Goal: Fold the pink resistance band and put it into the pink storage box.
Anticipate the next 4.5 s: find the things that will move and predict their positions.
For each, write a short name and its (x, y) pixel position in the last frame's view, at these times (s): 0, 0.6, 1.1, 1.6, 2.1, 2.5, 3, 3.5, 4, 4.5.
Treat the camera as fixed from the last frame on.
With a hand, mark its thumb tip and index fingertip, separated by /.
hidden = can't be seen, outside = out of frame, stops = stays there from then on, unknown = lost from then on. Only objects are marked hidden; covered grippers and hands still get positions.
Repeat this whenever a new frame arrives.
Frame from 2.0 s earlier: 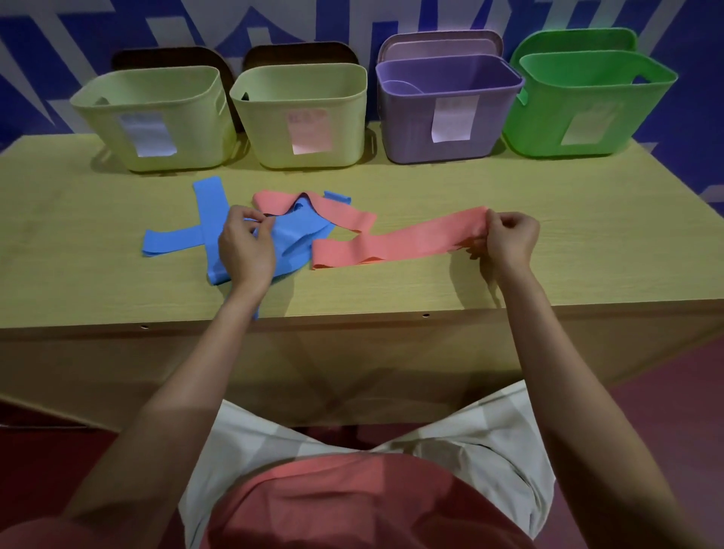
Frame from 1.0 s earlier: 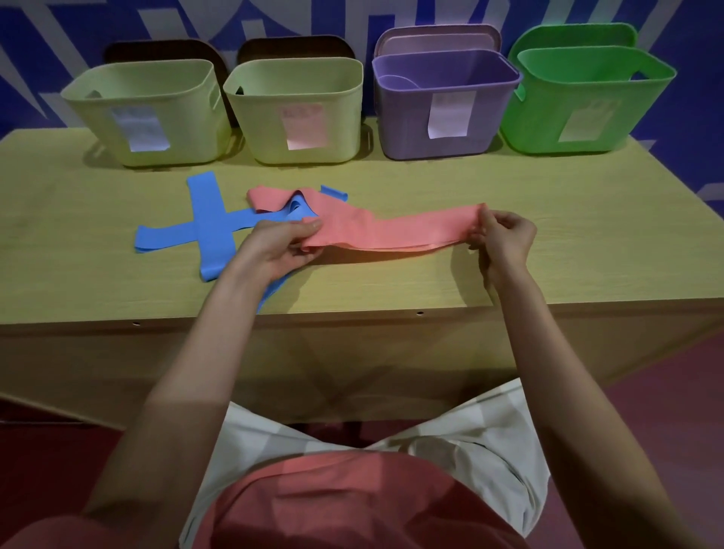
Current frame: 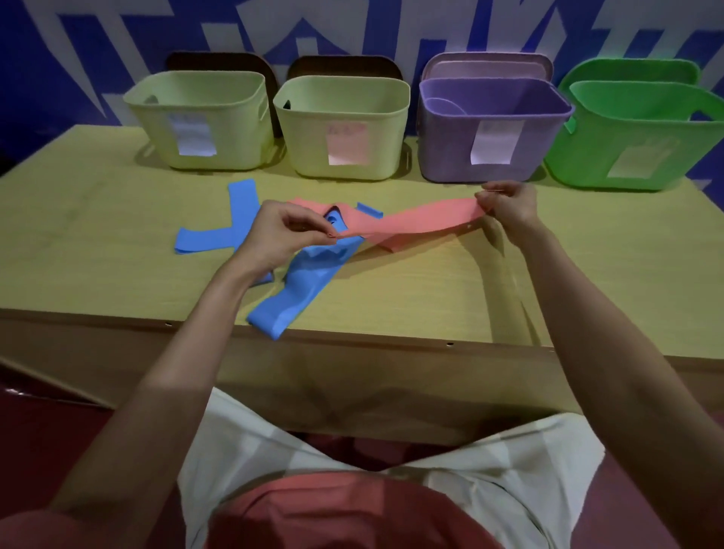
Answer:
pink resistance band: (414, 218) (456, 246) (453, 259) stops
left hand: (329, 243)/(334, 230) (431, 313)/(439, 309) (425, 316)/(441, 306) (418, 308)/(428, 300) (423, 305)/(427, 298) (423, 304)/(425, 302) (426, 308)/(426, 304) (424, 307)/(421, 304) (433, 310)/(430, 306) (430, 305)/(429, 304)
right hand: (479, 202)/(482, 194) (478, 185)/(479, 189) (482, 204)/(478, 198) (441, 315)/(442, 310) (437, 314)/(440, 312) (432, 314)/(441, 314) (438, 314)/(442, 312) (443, 318)/(445, 312) (443, 311)/(445, 308) (442, 311)/(443, 307)

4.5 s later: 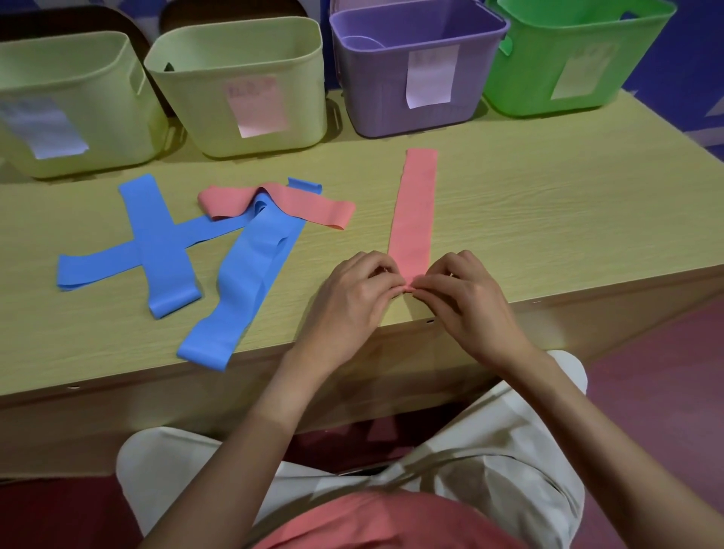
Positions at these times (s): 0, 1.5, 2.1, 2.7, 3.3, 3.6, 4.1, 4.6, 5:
pink resistance band: (414, 220) (412, 223) (410, 226) (410, 225) (411, 235) (412, 238) (414, 237) stops
left hand: (399, 283)/(398, 281) (398, 286)/(392, 278) (394, 284)/(392, 275) (392, 278)/(387, 273) (395, 290)/(395, 285) (392, 296)/(403, 287) (404, 292)/(405, 288) (401, 284)/(393, 279) (406, 285)/(395, 273)
right hand: (415, 286)/(414, 280) (420, 281)/(418, 277) (418, 281)/(420, 279) (417, 282)/(423, 277) (432, 267)/(433, 257) (413, 261)/(415, 251) (451, 284)/(416, 283) (419, 301)/(419, 274) (419, 288)/(419, 275)

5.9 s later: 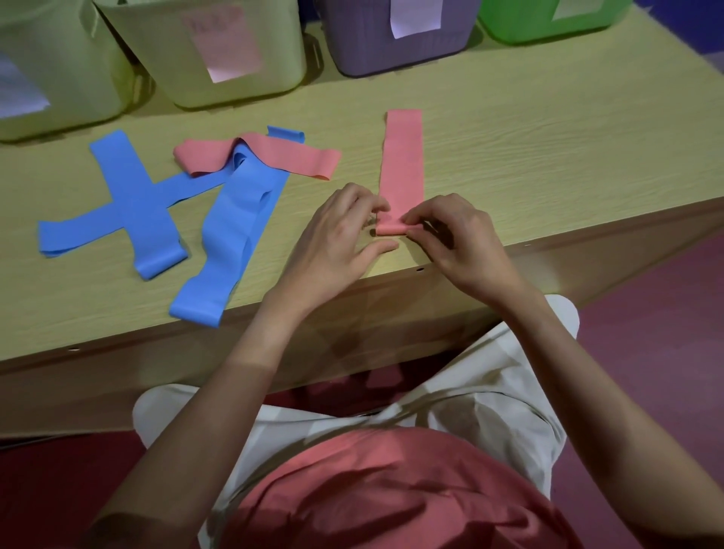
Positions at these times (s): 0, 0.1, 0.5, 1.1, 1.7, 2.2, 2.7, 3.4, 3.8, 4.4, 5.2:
pink resistance band: (402, 178) (401, 177) (407, 188) (408, 190) (408, 187) (409, 187) (412, 189) (412, 195) (411, 206) stops
left hand: (394, 236)/(383, 213) (392, 238)/(382, 220) (392, 239)/(387, 234) (399, 238)/(395, 232) (392, 233)/(390, 229) (396, 228)/(390, 225) (400, 229)/(394, 224) (399, 233)/(394, 227) (402, 250)/(395, 237) (401, 239)/(396, 233) (401, 238)/(398, 227)
right hand: (409, 228)/(408, 222) (410, 229)/(408, 222) (413, 242)/(418, 236) (410, 242)/(418, 237) (411, 241)/(417, 228) (413, 233)/(419, 228) (412, 239)/(419, 225) (415, 246)/(422, 229) (421, 245)/(423, 239) (422, 256)/(423, 231) (422, 234)/(422, 225)

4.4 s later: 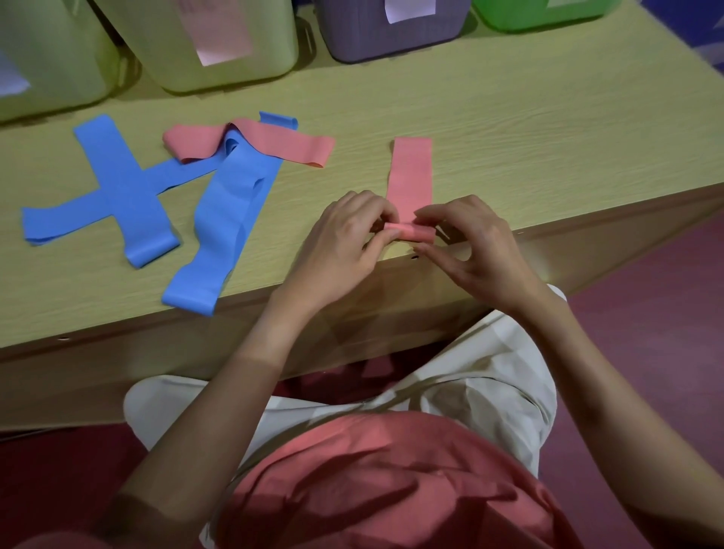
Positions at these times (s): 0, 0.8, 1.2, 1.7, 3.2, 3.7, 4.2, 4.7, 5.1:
pink resistance band: (409, 198) (408, 193) (409, 194) (407, 202) (339, 166) (318, 175) (322, 170) (309, 168) (305, 174)
left hand: (396, 227)/(391, 221) (396, 226)/(393, 215) (398, 219)/(395, 210) (397, 218)/(395, 204) (295, 88)/(303, 139) (261, 87)/(283, 153) (279, 93)/(283, 152) (266, 96)/(269, 171) (254, 101)/(261, 170)
right hand: (417, 243)/(418, 219) (417, 222)/(417, 213) (417, 225)/(418, 213) (415, 219)/(417, 194) (353, 142)/(349, 130) (321, 167)/(321, 125) (330, 147)/(329, 128) (318, 166)/(314, 137) (316, 155)/(313, 139)

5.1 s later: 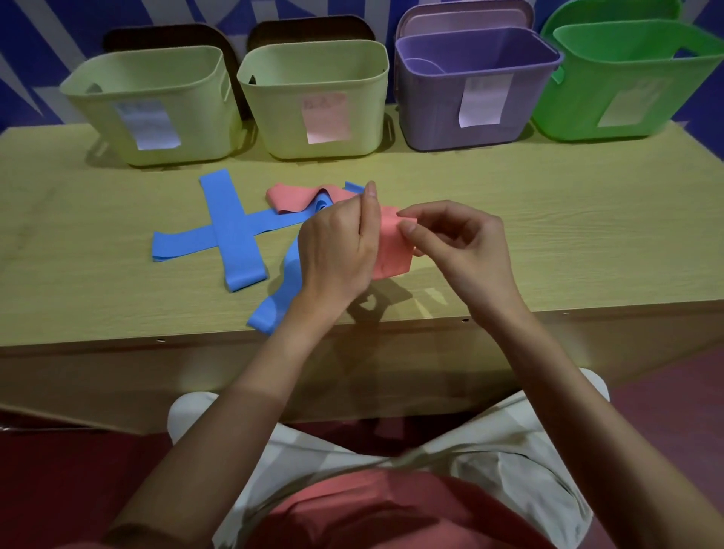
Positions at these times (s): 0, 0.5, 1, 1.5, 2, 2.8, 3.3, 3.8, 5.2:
pink resistance band: (393, 240) (392, 233) (390, 227) (384, 223) (368, 183) (324, 33) (325, 46) (332, 102) (336, 100)
left hand: (366, 184)/(359, 232) (369, 184)/(360, 233) (365, 180)/(360, 232) (362, 183)/(358, 233) (335, 152)/(352, 209) (312, 24)/(335, 74) (261, 50)/(263, 54) (277, 68)/(270, 50) (272, 63)/(263, 54)
right hand: (404, 227)/(403, 215) (398, 229)/(397, 211) (397, 221)/(396, 211) (390, 226)/(391, 209) (363, 205)/(372, 175) (327, 36)/(327, 17) (324, 45)/(328, 47) (330, 102)/(330, 90) (317, 74)/(328, 71)

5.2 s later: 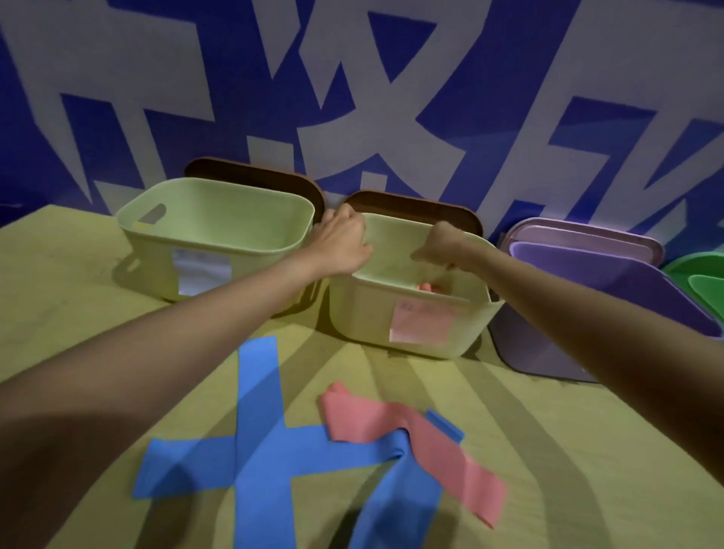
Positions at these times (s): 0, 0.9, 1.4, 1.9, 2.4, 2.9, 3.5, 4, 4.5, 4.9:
pink resistance band: (414, 430) (414, 430) (407, 436) (406, 450) (399, 445) (415, 484) (478, 502) (487, 448) (536, 526) (544, 524)
left hand: (369, 241)/(359, 225) (311, 390)/(317, 378) (344, 401)/(338, 391) (324, 374)/(310, 373) (267, 374)/(282, 362) (283, 388)/(289, 376) (343, 405)/(343, 385) (342, 439)/(352, 431) outside outside
right hand: (412, 255)/(423, 253) (480, 476)/(495, 438) (482, 489)/(471, 492) (502, 497)/(487, 483) (525, 495)/(519, 469) (554, 538)/(539, 510) (620, 523)/(617, 508) (613, 465)/(611, 458) (553, 395)/(555, 384) (542, 385)/(534, 382)

